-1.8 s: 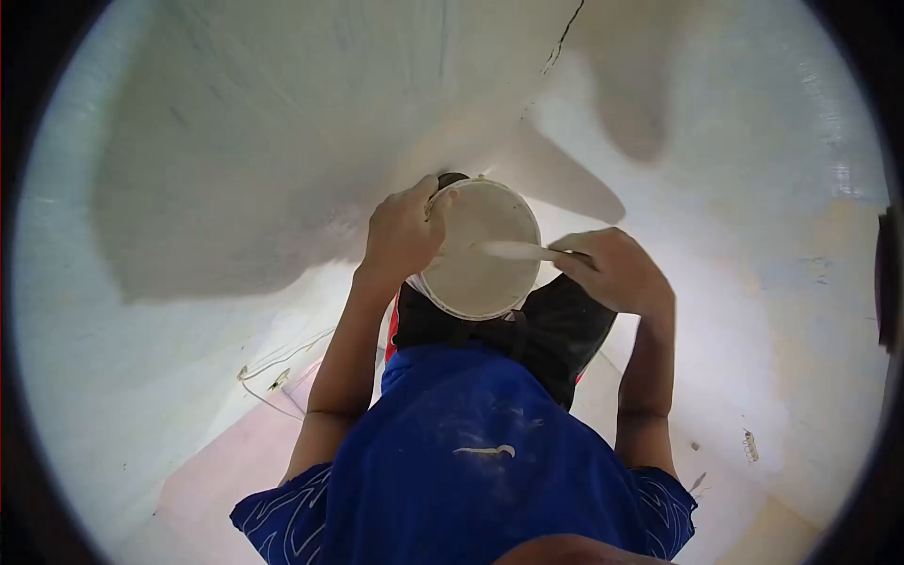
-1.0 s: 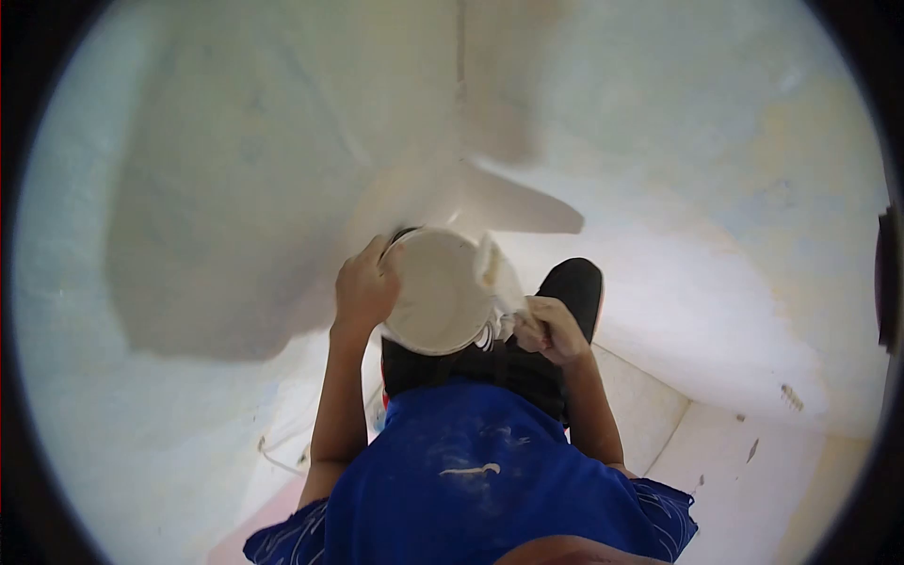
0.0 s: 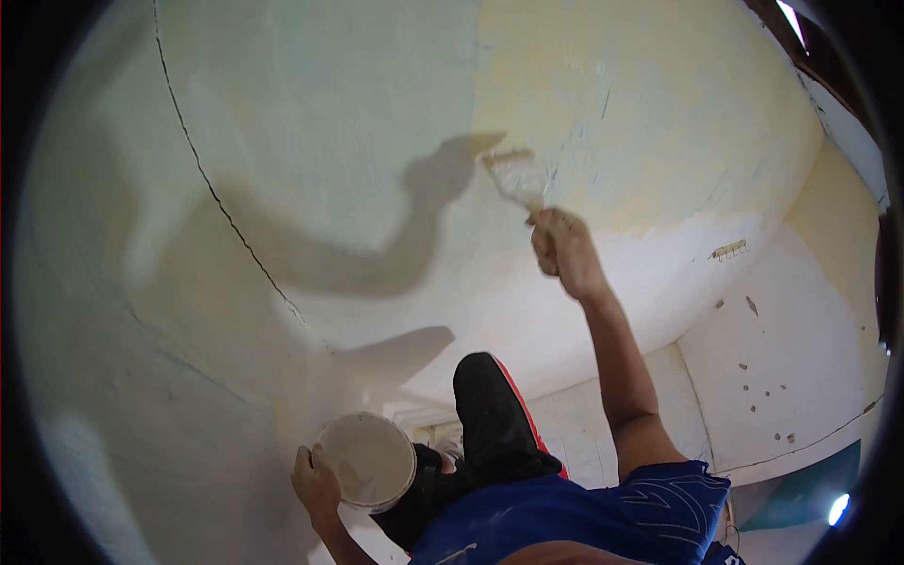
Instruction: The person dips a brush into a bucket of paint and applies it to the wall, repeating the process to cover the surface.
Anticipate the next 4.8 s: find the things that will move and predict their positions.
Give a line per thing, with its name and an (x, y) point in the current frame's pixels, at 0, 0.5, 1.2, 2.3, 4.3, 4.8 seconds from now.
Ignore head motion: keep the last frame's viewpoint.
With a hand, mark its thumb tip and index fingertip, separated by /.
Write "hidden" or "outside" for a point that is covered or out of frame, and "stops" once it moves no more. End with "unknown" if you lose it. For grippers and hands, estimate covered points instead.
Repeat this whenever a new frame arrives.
wide paintbrush: (523, 186) outside hidden hidden hidden (504, 179)
right hand: (546, 209)/(531, 225) outside outside outside unknown

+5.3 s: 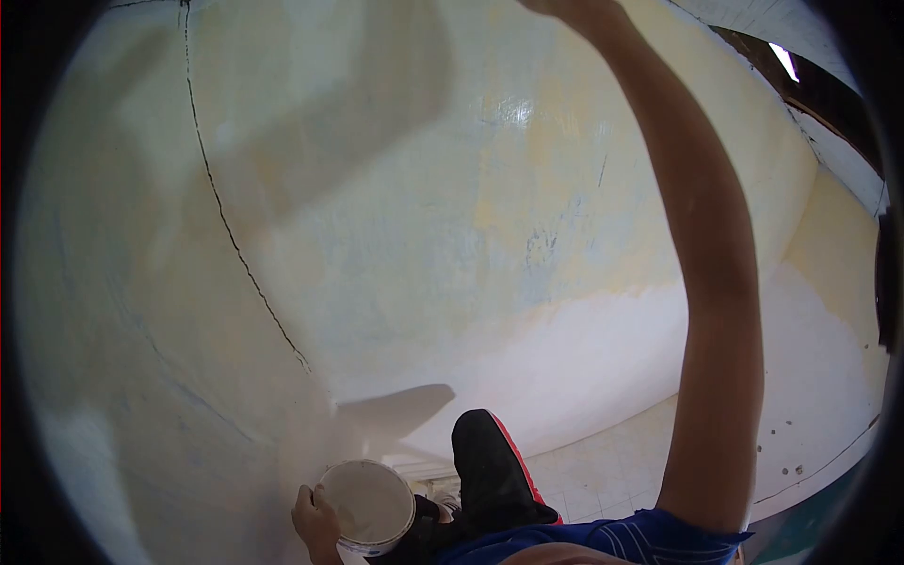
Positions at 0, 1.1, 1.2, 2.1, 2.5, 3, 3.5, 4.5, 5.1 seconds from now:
wide paintbrush: hidden hidden (507, 103) (512, 73) (488, 295) (558, 39) (541, 176) (520, 296) (395, 444)
right hand: outside (524, 47)/(530, 44) (511, 148)/(506, 113) (515, 113)/(515, 85) (499, 331)/(498, 304) (585, 46)/(581, 41) (558, 220)/(553, 191) (523, 336)/(525, 308) (432, 448)/(418, 439)

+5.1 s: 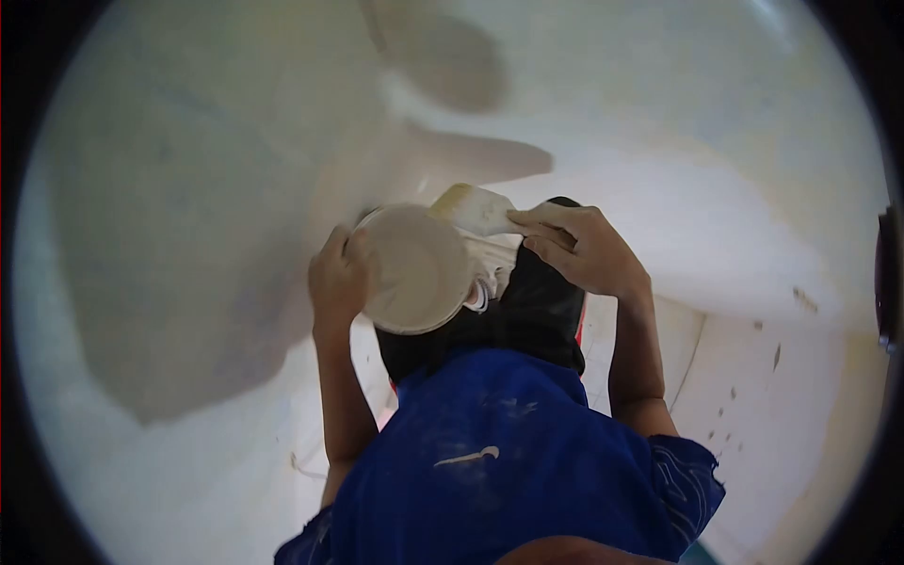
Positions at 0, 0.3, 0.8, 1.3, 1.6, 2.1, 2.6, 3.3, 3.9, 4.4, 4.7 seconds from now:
white paint bucket: (411, 268) (401, 269) (392, 274) (393, 272) (394, 272) (393, 272) (400, 269) (405, 267) stops
wide paintbrush: (484, 213) (416, 266) (399, 258) (396, 259) (397, 263) (399, 273) (415, 257) (545, 184) (691, 184) (745, 166) (707, 167)
right hand: (533, 242)/(518, 219) (448, 268)/(443, 263) (425, 263)/(421, 262) (419, 263)/(415, 262) (428, 265)/(427, 264) (427, 272)/(425, 271) (454, 253)/(447, 244) (576, 214)/(560, 227) (693, 209)/(682, 211) (746, 198)/(733, 195) (706, 181)/(698, 195)

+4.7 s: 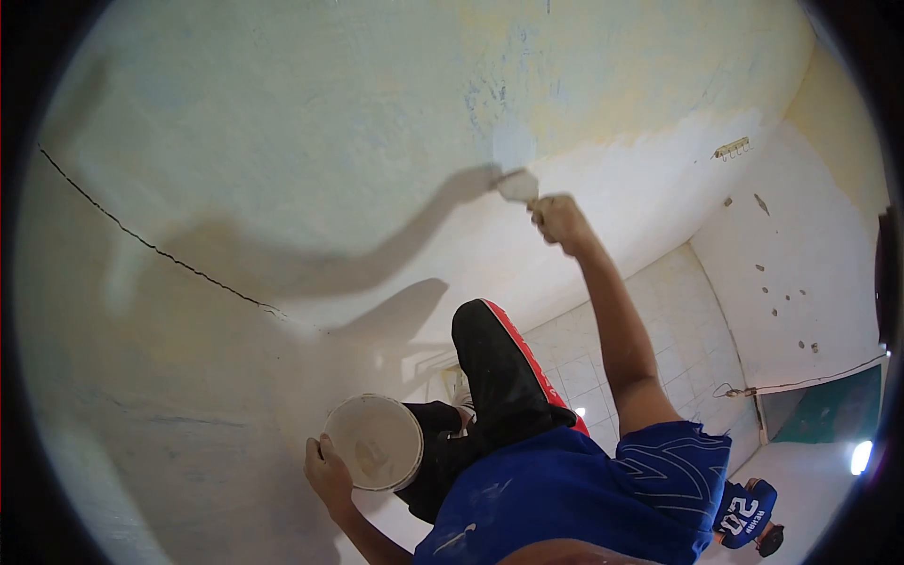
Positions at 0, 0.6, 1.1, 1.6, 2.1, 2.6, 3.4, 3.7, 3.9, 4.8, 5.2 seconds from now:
wide paintbrush: (521, 189) (509, 200) (487, 81) (500, 209) (500, 211) (500, 213) (498, 172) (497, 146) (491, 135) (469, 110) outside
right hand: (531, 200)/(534, 217) (519, 215)/(515, 232) (510, 103)/(500, 122) (509, 219)/(508, 237) outside (511, 226)/(508, 235) outside (506, 152)/(510, 172) (502, 144)/(510, 161) (486, 134)/(485, 154) outside

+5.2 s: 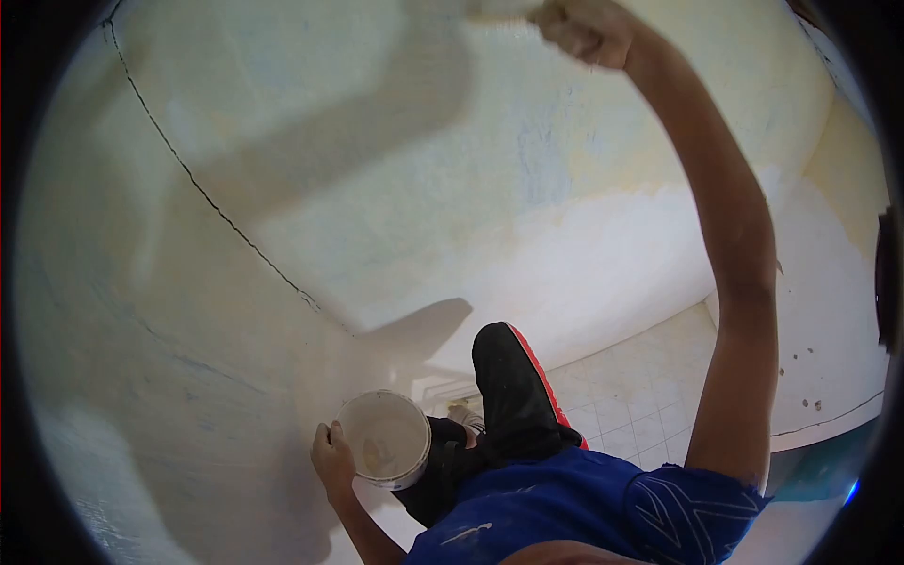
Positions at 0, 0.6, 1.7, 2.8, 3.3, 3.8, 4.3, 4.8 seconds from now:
wide paintbrush: (507, 11) (545, 198) (553, 273) (460, 288) (392, 437) (371, 432) (375, 435) (390, 450)
right hand: (547, 4)/(545, 12) (558, 214)/(555, 226) (559, 278)/(558, 289) (491, 300)/(488, 316) (416, 427)/(410, 425) (393, 434)/(388, 433) (402, 433)/(399, 432) (406, 447)/(406, 445)

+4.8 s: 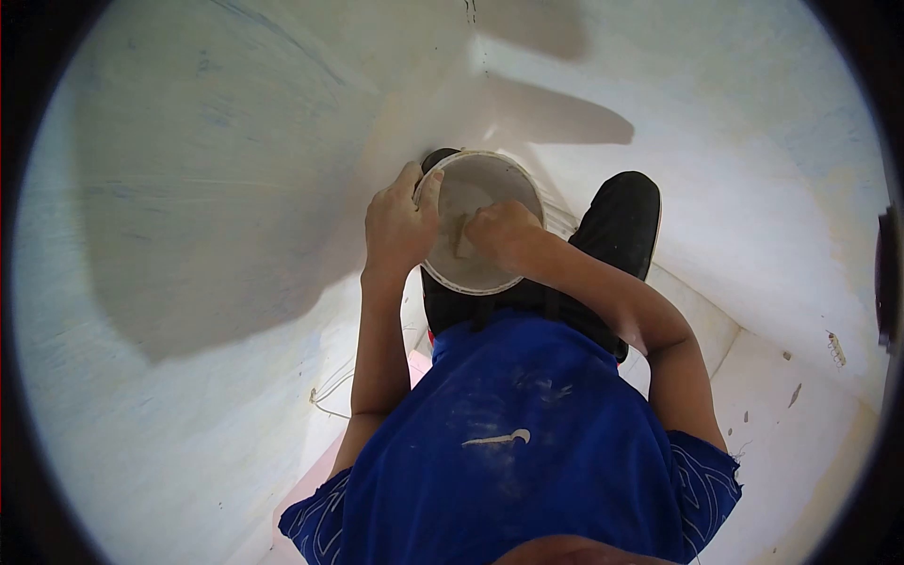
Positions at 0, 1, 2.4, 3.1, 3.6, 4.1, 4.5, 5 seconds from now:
wide paintbrush: (465, 237) (467, 236) (799, 217) (762, 211) hidden (864, 223) hidden hidden
right hand: (488, 247)/(487, 243) (501, 239)/(491, 229) (795, 236)/(785, 233) (756, 231)/(749, 224) (872, 273)/(864, 260) (858, 244)/(849, 247) (879, 250)/(866, 232) unknown

